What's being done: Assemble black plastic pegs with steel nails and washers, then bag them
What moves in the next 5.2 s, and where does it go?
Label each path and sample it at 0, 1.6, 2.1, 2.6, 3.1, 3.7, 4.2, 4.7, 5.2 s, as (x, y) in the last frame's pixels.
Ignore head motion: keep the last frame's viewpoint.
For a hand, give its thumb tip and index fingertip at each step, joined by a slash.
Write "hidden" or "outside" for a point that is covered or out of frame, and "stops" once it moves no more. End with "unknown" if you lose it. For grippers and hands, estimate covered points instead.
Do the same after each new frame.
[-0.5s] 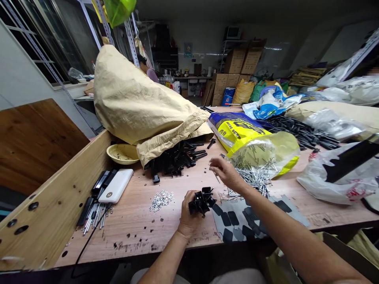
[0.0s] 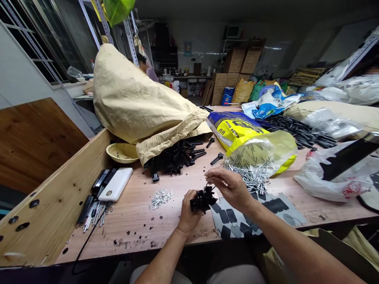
bunch of black plastic pegs: (203, 200) hidden hidden (199, 197) (197, 196) (200, 198) (197, 196) (195, 196) (193, 195)
right hand: (210, 180)/(205, 178) (215, 169)/(215, 171) (216, 187)/(211, 190) (222, 190)/(211, 195) (213, 184)/(210, 167) (212, 189)/(211, 182) (213, 181)/(209, 179) (213, 185)/(210, 181) (202, 198)/(200, 198)

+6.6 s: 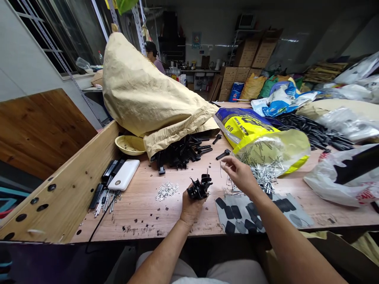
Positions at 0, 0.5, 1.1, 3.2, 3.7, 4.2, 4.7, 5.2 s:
bunch of black plastic pegs: (199, 188) (198, 191) (191, 211) hidden hidden hidden (254, 283) (231, 195)
left hand: (209, 193)/(204, 185) (209, 194)/(205, 185) (206, 196)/(205, 191) outside (218, 275)/(219, 254) (218, 270)/(217, 257) (213, 225)/(221, 212) (219, 195)/(217, 181)
right hand: (220, 169)/(219, 164) (215, 168)/(213, 164) (198, 193)/(193, 192) outside/(252, 282) outside outside (235, 246)/(234, 215) (238, 219)/(235, 204)

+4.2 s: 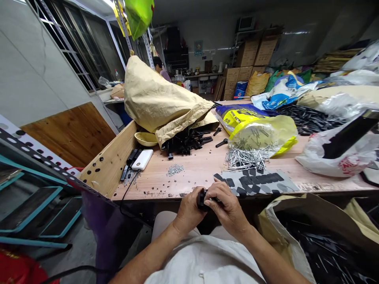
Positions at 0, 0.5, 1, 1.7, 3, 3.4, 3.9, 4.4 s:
bunch of black plastic pegs: (203, 200) (210, 171) (216, 157) (209, 153) stops
black plastic peg with nail: hidden hidden (231, 181) (207, 172) (200, 179) (206, 188) (209, 192) (210, 191)
left hand: (208, 206)/(208, 197) (206, 181)/(211, 171) (215, 170)/(213, 160) (179, 167)/(179, 162) (180, 173)/(179, 176) (194, 181)/(191, 184) (198, 182)/(195, 184) (198, 182)/(195, 184)
right hand: (206, 200)/(207, 203) (217, 185)/(218, 169) (226, 180)/(225, 172) (211, 172)/(208, 169) (196, 177)/(194, 180) (202, 186)/(199, 189) (205, 189)/(202, 192) (206, 188)/(202, 190)

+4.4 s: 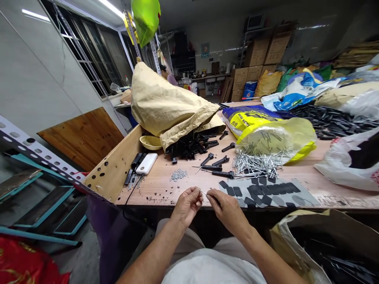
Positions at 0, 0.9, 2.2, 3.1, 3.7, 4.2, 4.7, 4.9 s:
black plastic peg with nail: (214, 201) (213, 201) (213, 200) (259, 198) (232, 233) (294, 226) hidden hidden
left hand: (201, 190)/(198, 192) (200, 190)/(199, 193) (202, 190)/(201, 190) (203, 193)/(202, 183) (184, 206)/(183, 198) (171, 192)/(173, 188) (169, 182)/(171, 183) (169, 181)/(170, 183)
right hand: (209, 197)/(206, 199) (208, 198)/(207, 201) (206, 196)/(206, 204) (251, 191)/(250, 190) (211, 207)/(215, 212) (279, 224)/(284, 225) (256, 195)/(258, 195) (216, 177)/(215, 176)

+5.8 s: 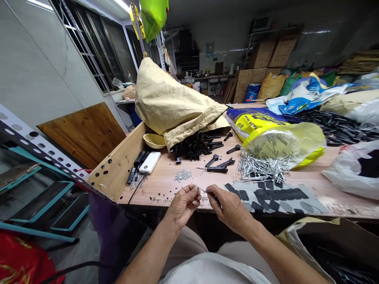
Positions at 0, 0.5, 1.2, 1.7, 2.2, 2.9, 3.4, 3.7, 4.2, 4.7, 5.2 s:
black plastic peg with nail: (215, 199) (218, 203) (233, 225) (222, 206) (221, 205) (223, 207) (224, 209) (224, 209) (231, 215) (268, 212) (268, 223)
left hand: (199, 190)/(196, 190) (202, 191)/(199, 190) (205, 196)/(202, 195) (207, 193)/(205, 197) (208, 192)/(206, 195) (208, 195)/(207, 191) (207, 193)/(208, 193) (209, 194)/(207, 193) (214, 194)/(213, 191) (202, 193)/(198, 184) (179, 189)/(178, 183)
right hand: (211, 197)/(206, 197) (214, 201)/(210, 201) (212, 202)/(215, 208) (214, 203)/(214, 208) (214, 202)/(213, 206) (214, 201)/(214, 208) (212, 200)/(214, 210) (213, 200)/(215, 209) (219, 198)/(220, 207) (266, 204)/(264, 204) (255, 217)/(254, 221)

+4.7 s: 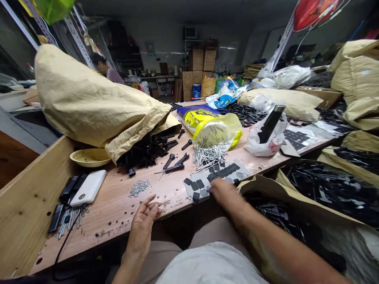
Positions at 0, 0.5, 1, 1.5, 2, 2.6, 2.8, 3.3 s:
black plastic peg with nail: (220, 193) (220, 205) hidden hidden hidden hidden hidden hidden
black plastic peg with nail: (174, 169) (174, 169) (174, 169) (170, 173) (168, 196) (174, 207) (178, 212) (178, 207)
left hand: (159, 205)/(155, 195) (134, 211)/(132, 204) (136, 201)/(139, 201) (138, 202)/(137, 202) (145, 198)/(147, 199) (158, 202)/(156, 207) (162, 205)/(163, 207) (164, 200)/(163, 207)
right hand: (217, 188)/(216, 189) (209, 205)/(211, 208) (239, 189)/(239, 190) (162, 175)/(162, 175) (160, 196)/(159, 196) (163, 208)/(165, 213) (164, 209)/(170, 215) (167, 207)/(171, 214)

